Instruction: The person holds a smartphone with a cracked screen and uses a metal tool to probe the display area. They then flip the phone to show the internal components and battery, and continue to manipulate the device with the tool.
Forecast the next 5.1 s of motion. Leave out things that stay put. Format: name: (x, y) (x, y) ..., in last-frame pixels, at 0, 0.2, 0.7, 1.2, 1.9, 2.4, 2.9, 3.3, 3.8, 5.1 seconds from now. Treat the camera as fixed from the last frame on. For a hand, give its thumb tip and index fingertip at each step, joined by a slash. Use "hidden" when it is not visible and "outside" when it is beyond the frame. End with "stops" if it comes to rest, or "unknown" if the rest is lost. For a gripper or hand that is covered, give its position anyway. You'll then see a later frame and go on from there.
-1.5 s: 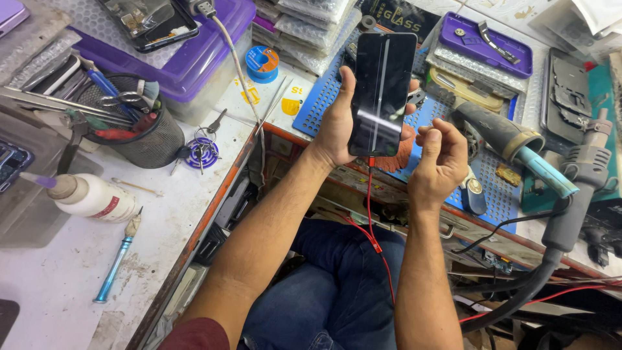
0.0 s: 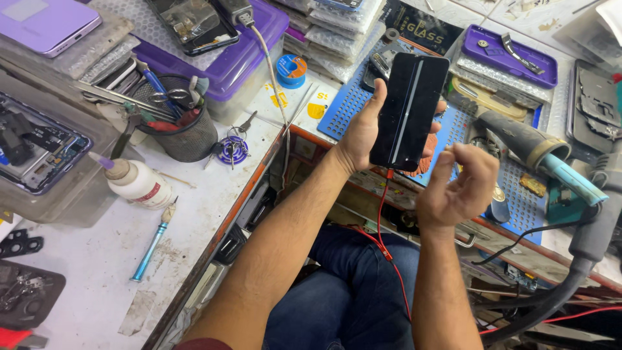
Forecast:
black smartphone with cracked screen: (409, 112) (409, 111) (409, 116) (407, 105) (421, 119) stops
metal tweezers: (302, 102) (302, 102) (374, 120) (458, 141) (498, 122) (492, 128) (490, 130) stops
red charging cable: (386, 253) (361, 229) (410, 322) (395, 245) (414, 254) (413, 250) stops
left hand: (375, 75)/(438, 99) (374, 83)/(427, 101) (374, 82)/(394, 100) (372, 76)/(432, 86) (396, 84)/(445, 111) stops
right hand: (451, 148)/(462, 143) (320, 154)/(297, 136) (287, 135)/(276, 125) (493, 112)/(503, 109) (493, 124)/(501, 113) (484, 124)/(499, 119) (481, 126)/(496, 120) stops

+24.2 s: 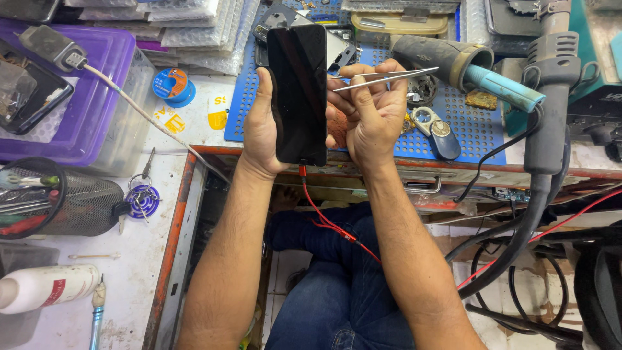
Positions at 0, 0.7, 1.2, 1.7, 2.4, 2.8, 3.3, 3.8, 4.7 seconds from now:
black smartphone with cracked screen: (298, 94) (298, 94) (294, 91) (296, 92) (291, 92) (293, 90) (296, 99) (298, 105) (311, 93)
metal tweezers: (385, 78) (389, 78) (391, 80) (397, 79) (392, 79) (393, 73) (357, 117) (361, 116) (369, 106)
red charging cable: (350, 236) (348, 236) (349, 234) (345, 233) (339, 232) (343, 233) (335, 238) (332, 246) (335, 246)
left hand: (255, 71)/(320, 79) (254, 71)/(317, 77) (246, 73)/(311, 74) (246, 75)/(318, 79) (243, 76)/(320, 90) (243, 76)/(314, 75) (243, 78)/(300, 75) (242, 83)/(301, 79) (244, 83)/(305, 71)
right hand: (360, 80)/(378, 67) (363, 79)/(383, 66) (367, 87)/(381, 69) (363, 97)/(376, 79) (363, 100)/(368, 84) (371, 70)/(365, 77) (311, 138)/(323, 132) (320, 139)/(329, 133) (329, 126)/(335, 123)

